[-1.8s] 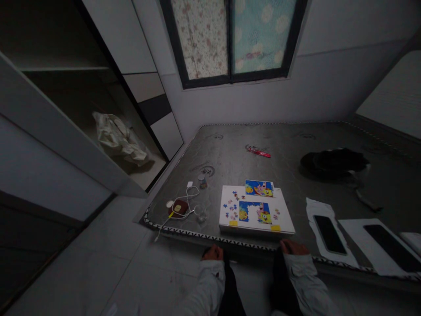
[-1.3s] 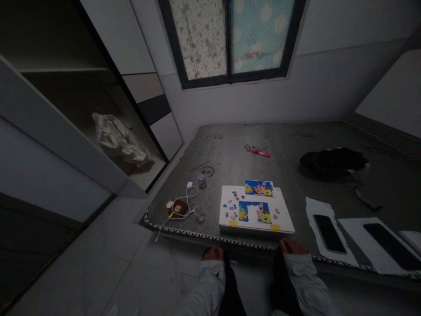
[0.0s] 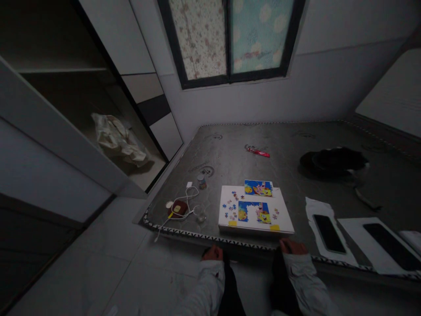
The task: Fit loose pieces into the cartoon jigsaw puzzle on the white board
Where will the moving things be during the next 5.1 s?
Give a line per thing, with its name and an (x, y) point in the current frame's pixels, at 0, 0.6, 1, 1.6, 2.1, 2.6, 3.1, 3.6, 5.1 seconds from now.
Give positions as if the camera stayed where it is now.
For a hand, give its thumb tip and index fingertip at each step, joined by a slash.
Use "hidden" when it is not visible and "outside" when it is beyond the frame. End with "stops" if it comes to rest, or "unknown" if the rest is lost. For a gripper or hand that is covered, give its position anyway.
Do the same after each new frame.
right hand: (282, 241)/(279, 242) (282, 241)/(279, 242) (281, 241)/(280, 242) (280, 242)/(278, 242) (278, 242)/(276, 241) (250, 234)/(246, 224) (245, 231)/(243, 223) stops

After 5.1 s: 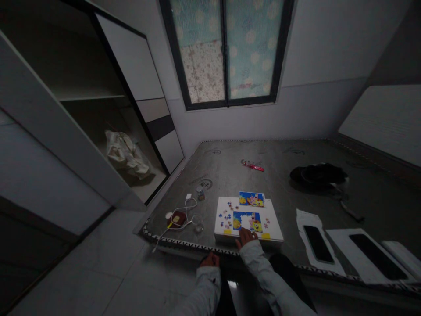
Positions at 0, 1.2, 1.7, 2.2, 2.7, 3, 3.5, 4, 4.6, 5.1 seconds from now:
right hand: (239, 239)/(239, 231) (241, 240)/(237, 230) (239, 239)/(237, 231) (245, 241)/(241, 235) (268, 250)/(268, 256) stops

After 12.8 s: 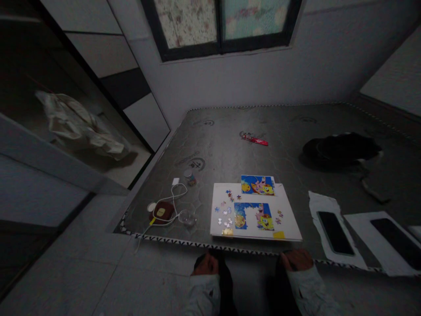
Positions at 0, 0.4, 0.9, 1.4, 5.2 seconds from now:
small jigsaw puzzle piece: (279, 212) (279, 212) (279, 212) (279, 212) (260, 213)
right hand: (283, 250)/(284, 262) (282, 249)/(283, 261) (283, 250)/(283, 260) (284, 250)/(284, 260) (256, 209)/(256, 210)

